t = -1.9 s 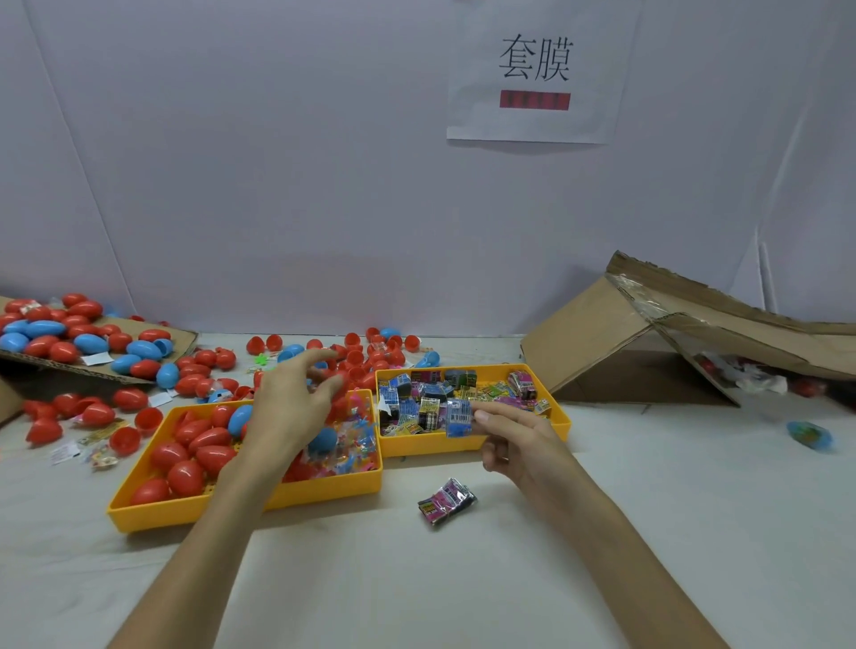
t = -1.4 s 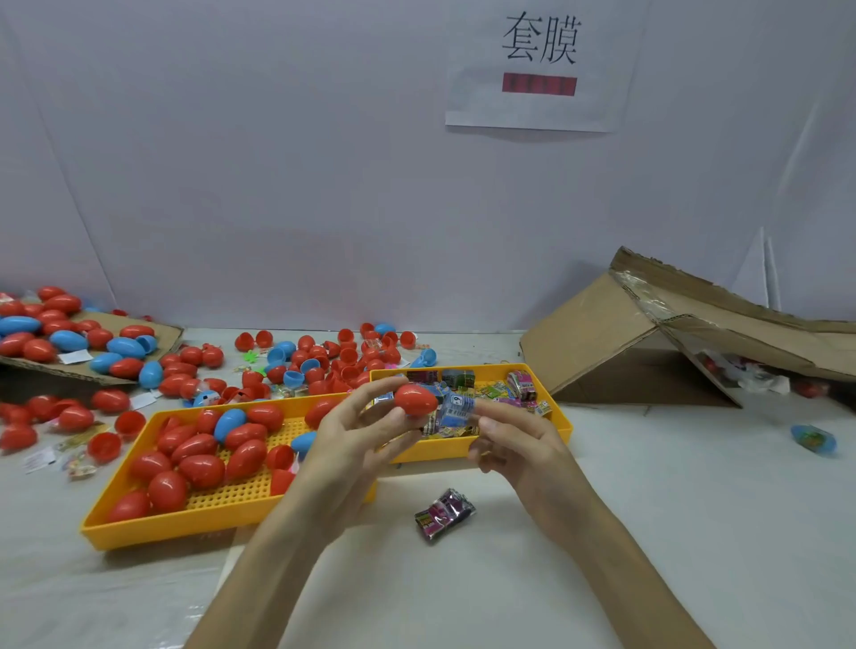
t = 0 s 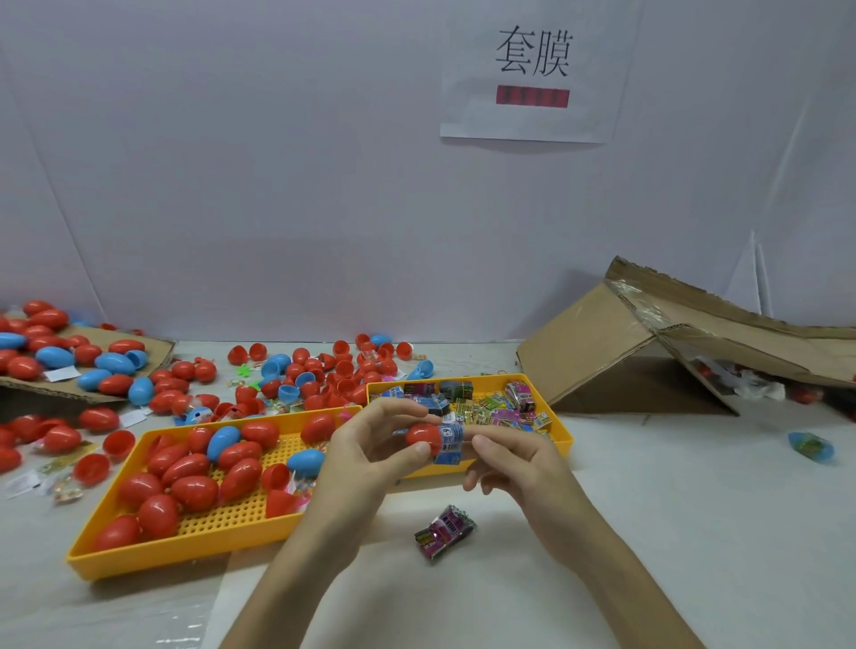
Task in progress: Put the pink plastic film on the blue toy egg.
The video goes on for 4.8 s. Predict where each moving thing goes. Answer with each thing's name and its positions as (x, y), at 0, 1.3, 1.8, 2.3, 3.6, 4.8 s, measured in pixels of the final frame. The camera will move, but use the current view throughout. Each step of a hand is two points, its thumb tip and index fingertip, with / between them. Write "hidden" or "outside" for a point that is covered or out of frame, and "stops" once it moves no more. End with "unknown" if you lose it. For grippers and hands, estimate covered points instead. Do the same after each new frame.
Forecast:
red toy egg: (427, 438) (435, 451) (438, 453) (441, 454) (447, 439) (451, 436)
blue plastic film sleeve: (449, 440) (456, 452) (457, 457) (460, 458) (445, 423) (444, 420)
left hand: (433, 444)/(430, 417) (448, 464)/(448, 433) (451, 465)/(452, 432) (455, 461)/(459, 432) (444, 444)/(441, 429) (439, 434)/(470, 437)
right hand: (471, 437)/(451, 428) (458, 444)/(458, 438) (455, 449)/(456, 444) (459, 444)/(461, 439) (448, 459)/(460, 426) (455, 446)/(464, 408)

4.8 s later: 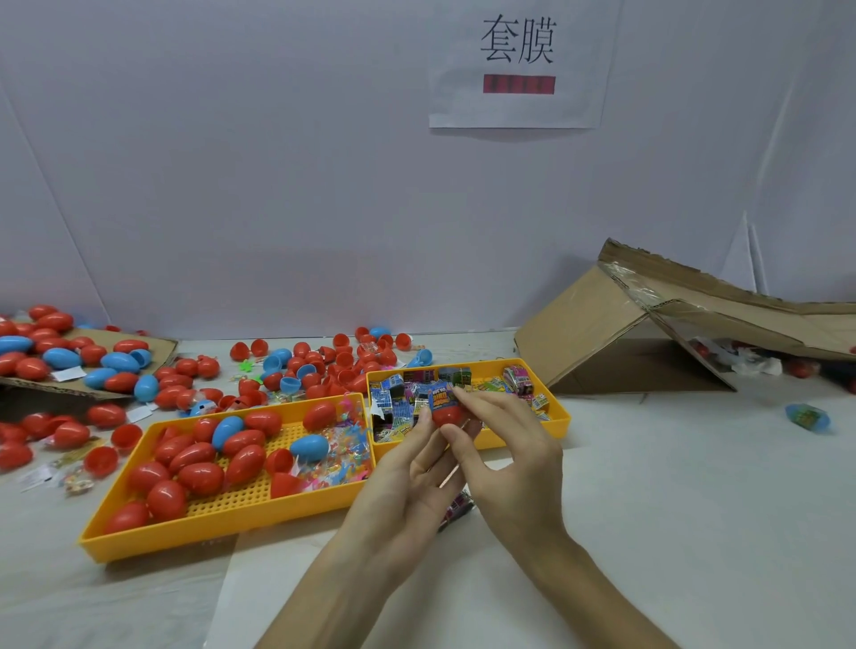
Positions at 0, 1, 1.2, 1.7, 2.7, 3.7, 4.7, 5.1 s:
blue plastic film sleeve: (440, 397) (444, 411) (439, 412) (443, 412) (440, 414) (452, 416) (447, 426) (452, 428)
left hand: (435, 410)/(465, 413) (446, 416)/(437, 394) (437, 410)/(432, 390) (431, 411)/(433, 400) (429, 415)/(427, 395) (444, 418)/(442, 395) (442, 421)/(444, 402) (448, 422)/(451, 403)
right hand: (452, 422)/(459, 385) (465, 408)/(459, 377) (454, 420)/(456, 395) (455, 420)/(463, 384) (456, 422)/(453, 389) (466, 413)/(460, 393) (458, 432)/(455, 406) (451, 432)/(450, 406)

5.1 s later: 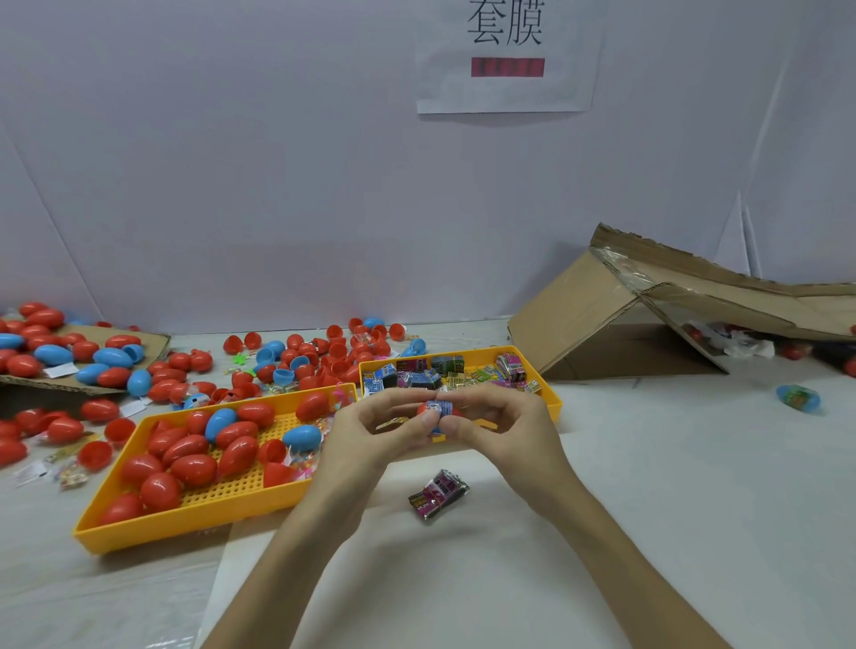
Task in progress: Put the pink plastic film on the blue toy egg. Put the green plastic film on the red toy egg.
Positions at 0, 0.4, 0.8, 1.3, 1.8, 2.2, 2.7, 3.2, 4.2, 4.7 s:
red toy egg: (436, 413) (434, 417) (435, 412) (436, 409) (513, 324) (765, 300) hidden hidden hidden hidden
blue plastic film sleeve: (439, 413) (440, 418) (435, 412) (434, 409) (517, 327) (765, 301) hidden hidden hidden hidden
blue toy egg: (302, 438) (302, 438) (302, 438) (302, 438) (302, 438) (300, 421) (351, 412) (429, 471) (426, 475) (399, 430)
pink plastic film sleeve: (437, 495) (437, 495) (437, 495) (437, 495) (437, 495) (437, 495) (437, 495) (446, 479) (463, 451) (446, 457)
left hand: (437, 409)/(440, 389) (439, 412)/(442, 390) (419, 397)/(439, 381) (420, 392)/(439, 385) (328, 417)/(315, 396) (316, 406)/(320, 399) (347, 363)/(368, 412) (449, 488)/(438, 465) (457, 496)/(438, 471) (443, 444)/(428, 435)
right hand: (441, 419)/(439, 393) (444, 423)/(440, 398) (453, 409)/(442, 388) (453, 408)/(444, 383) (528, 328)/(517, 322) (512, 346)/(494, 344) (427, 465)/(436, 461) (440, 487)/(451, 473) (469, 438)/(481, 437) (440, 441)/(443, 426)

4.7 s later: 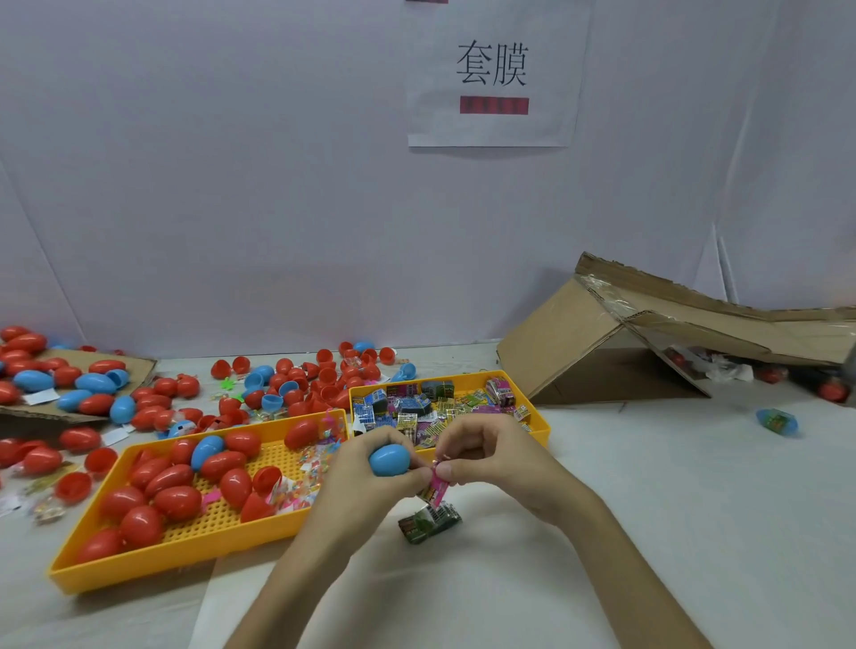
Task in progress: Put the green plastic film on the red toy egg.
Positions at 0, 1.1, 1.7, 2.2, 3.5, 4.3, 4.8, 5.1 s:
blue toy egg: (389, 460) (361, 443) (374, 404) (390, 409) (406, 426) (396, 413) (407, 418) (408, 417)
pink plastic film sleeve: (436, 487) (419, 438) (421, 410) (422, 407) (430, 420) (403, 390) (411, 400) (412, 398)
left hand: (434, 473)/(418, 464) (410, 434)/(393, 436) (371, 404)/(373, 383) (390, 414)/(383, 388) (419, 429)/(410, 401) (394, 417)/(390, 393) (406, 425)/(407, 407) (406, 422)/(408, 404)
right hand: (430, 470)/(434, 455) (431, 433)/(420, 432) (440, 417)/(421, 403) (440, 414)/(418, 397) (438, 417)/(429, 412) (405, 432)/(418, 407) (418, 433)/(427, 409) (420, 429)/(424, 393)

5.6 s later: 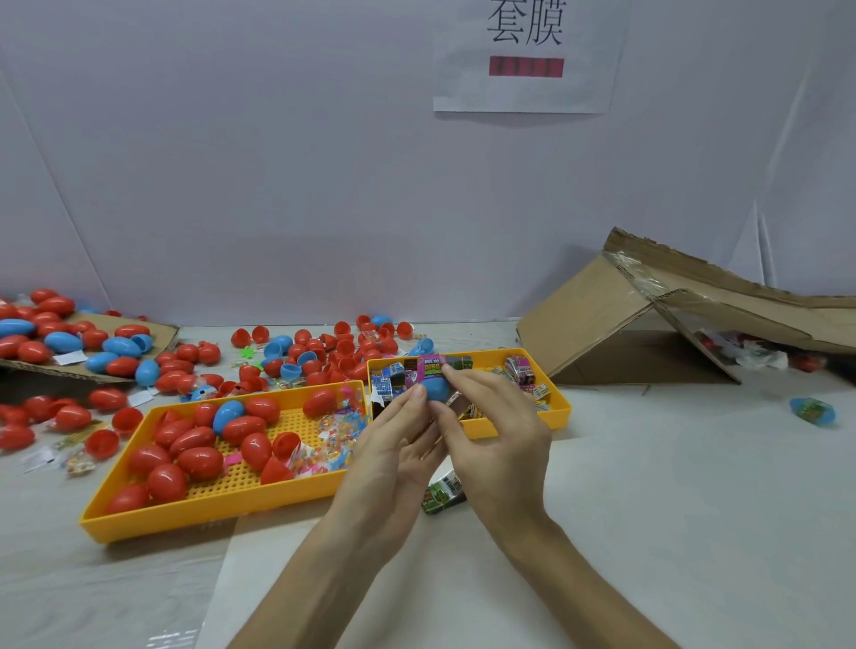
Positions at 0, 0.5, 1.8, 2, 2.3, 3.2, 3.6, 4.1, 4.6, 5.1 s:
pink plastic film sleeve: (431, 368) (431, 368) (428, 372) (418, 374) (424, 374) (425, 378) (438, 381) (442, 387) (434, 389) (425, 375)
left hand: (426, 389)/(444, 378) (423, 385)/(462, 381) (417, 377)/(440, 373) (408, 379)/(431, 373) (411, 380)/(440, 379) (409, 378)/(434, 368) (450, 397)/(436, 371) (455, 404)/(452, 380) (443, 397)/(434, 372) (420, 377)/(424, 340)
right hand: (439, 398)/(448, 364) (437, 398)/(450, 365) (439, 404)/(447, 368) (430, 406)/(448, 357) (439, 401)/(445, 371) (452, 392)/(449, 379) (461, 387)/(462, 395) (460, 395)/(462, 403) (454, 402)/(458, 410) (433, 398)/(434, 366)

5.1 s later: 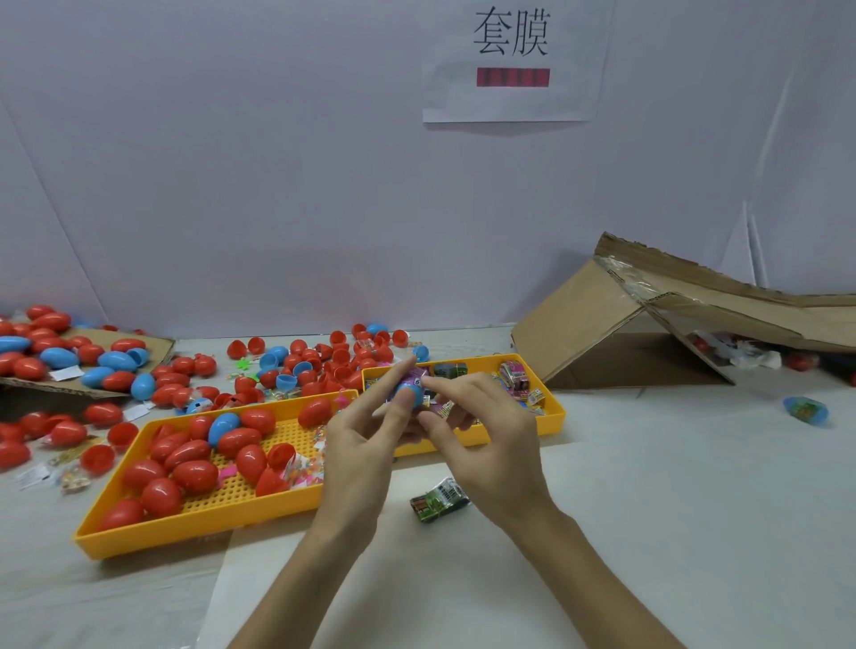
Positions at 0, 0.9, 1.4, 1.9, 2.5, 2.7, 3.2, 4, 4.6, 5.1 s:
blue toy egg: (412, 392) (424, 399) (416, 401) (419, 400) (422, 394) (423, 400) (427, 401) (460, 378) (791, 311) hidden
pink plastic film sleeve: (416, 384) (429, 397) (417, 401) (427, 400) (433, 394) (431, 400) (431, 403) (466, 382) (793, 311) hidden
left hand: (411, 386)/(414, 349) (411, 389)/(434, 362) (391, 384)/(421, 374) (420, 400)/(423, 378) (427, 404)/(416, 357) (427, 413)/(422, 379) (430, 413)/(425, 371) (349, 393)/(352, 385) (305, 430)/(306, 408) (252, 420)/(263, 405)
right hand: (425, 407)/(425, 375) (448, 389)/(442, 384) (430, 402)/(425, 372) (434, 402)/(425, 388) (444, 408)/(434, 390) (442, 403)/(425, 389) (446, 411)/(432, 393) (468, 384)/(461, 374) (445, 460)/(444, 461) (433, 495)/(448, 469)

